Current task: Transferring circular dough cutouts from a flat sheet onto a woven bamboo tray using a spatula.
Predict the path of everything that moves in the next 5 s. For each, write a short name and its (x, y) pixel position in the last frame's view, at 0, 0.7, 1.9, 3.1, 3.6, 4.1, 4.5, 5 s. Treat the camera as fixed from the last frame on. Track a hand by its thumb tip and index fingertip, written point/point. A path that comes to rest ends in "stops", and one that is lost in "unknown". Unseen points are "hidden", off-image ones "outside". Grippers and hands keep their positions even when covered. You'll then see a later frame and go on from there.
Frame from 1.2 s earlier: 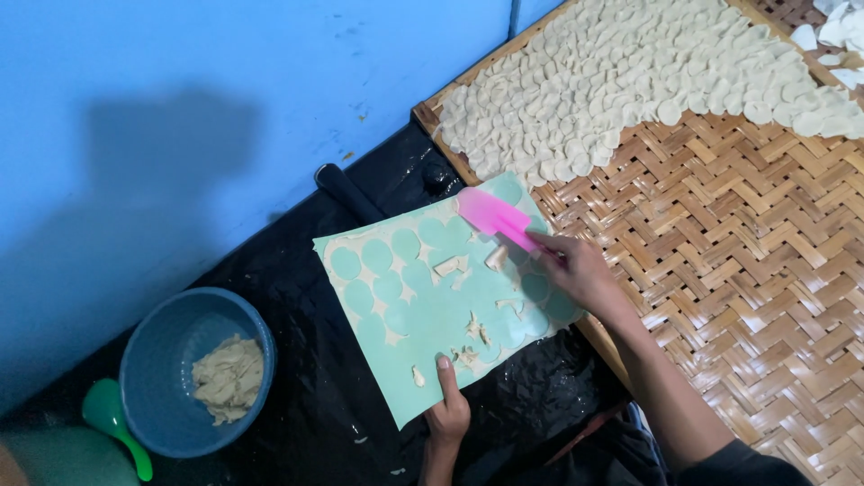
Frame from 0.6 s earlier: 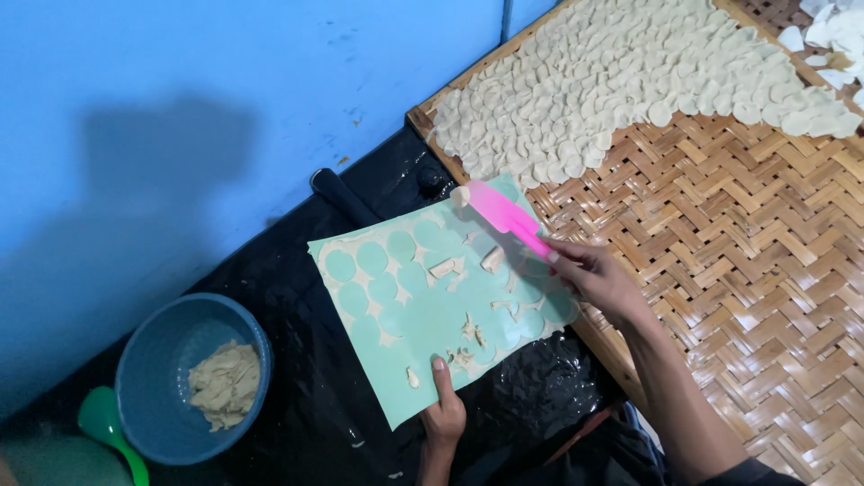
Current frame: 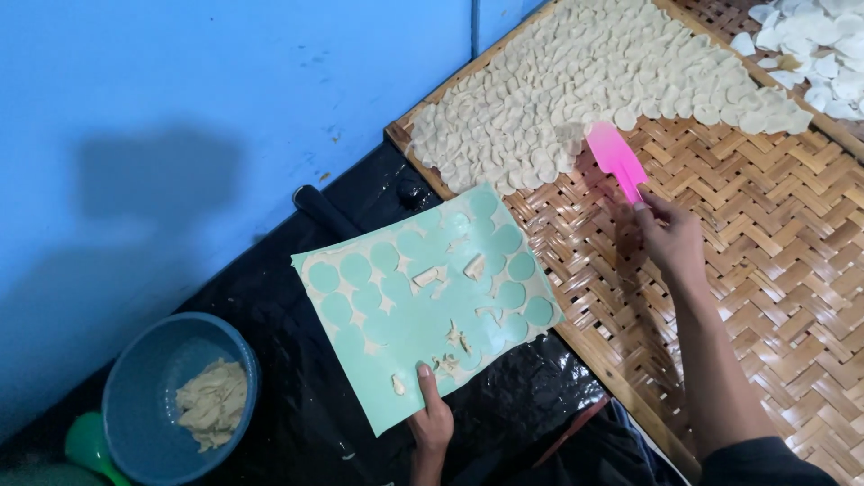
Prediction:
light green flat sheet: (424, 305) (408, 295) (346, 386) (348, 358) (330, 353) (389, 337) (380, 325) (368, 327)
pink spatula: (620, 162) (623, 154) (332, 261) (294, 161) (383, 270) (451, 261) (446, 320) (466, 358)
black rolling pin: (332, 219) (332, 219) (254, 281) (236, 198) (257, 235) stops
left hand: (427, 368)/(421, 355) (399, 361)/(384, 345) (264, 419)/(276, 410) (249, 389)/(255, 372) (238, 419)/(217, 407) (410, 461)/(326, 465) (403, 459)/(321, 459) (391, 462)/(329, 463)
right hand: (640, 208)/(643, 190) (638, 208)/(643, 180) (360, 308)/(388, 284) (344, 155)/(324, 128) (433, 281)/(441, 269) (495, 291)/(481, 266) (505, 335)/(486, 311) (530, 386)/(508, 353)

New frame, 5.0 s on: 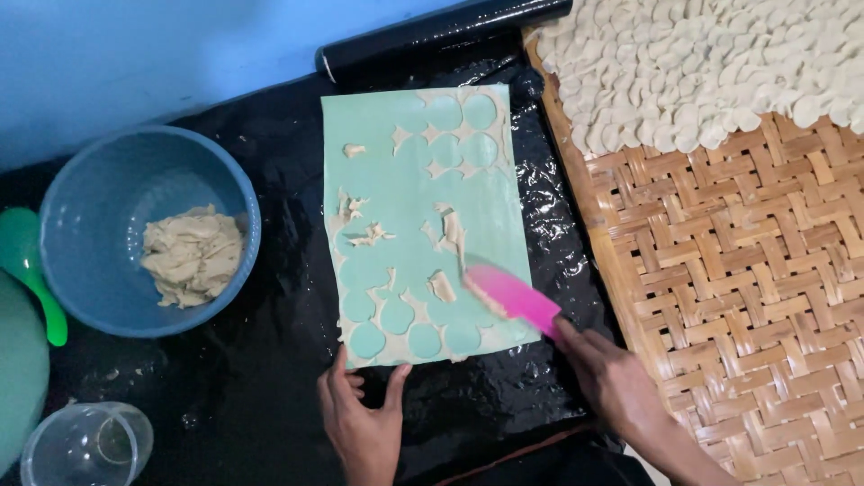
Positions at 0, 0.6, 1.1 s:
light green flat sheet: (427, 227) (419, 219) (424, 207)
pink spatula: (516, 298) (510, 327) (464, 324)
right hand: (576, 351)/(566, 310) (566, 392)/(560, 348) (513, 387)/(506, 346)

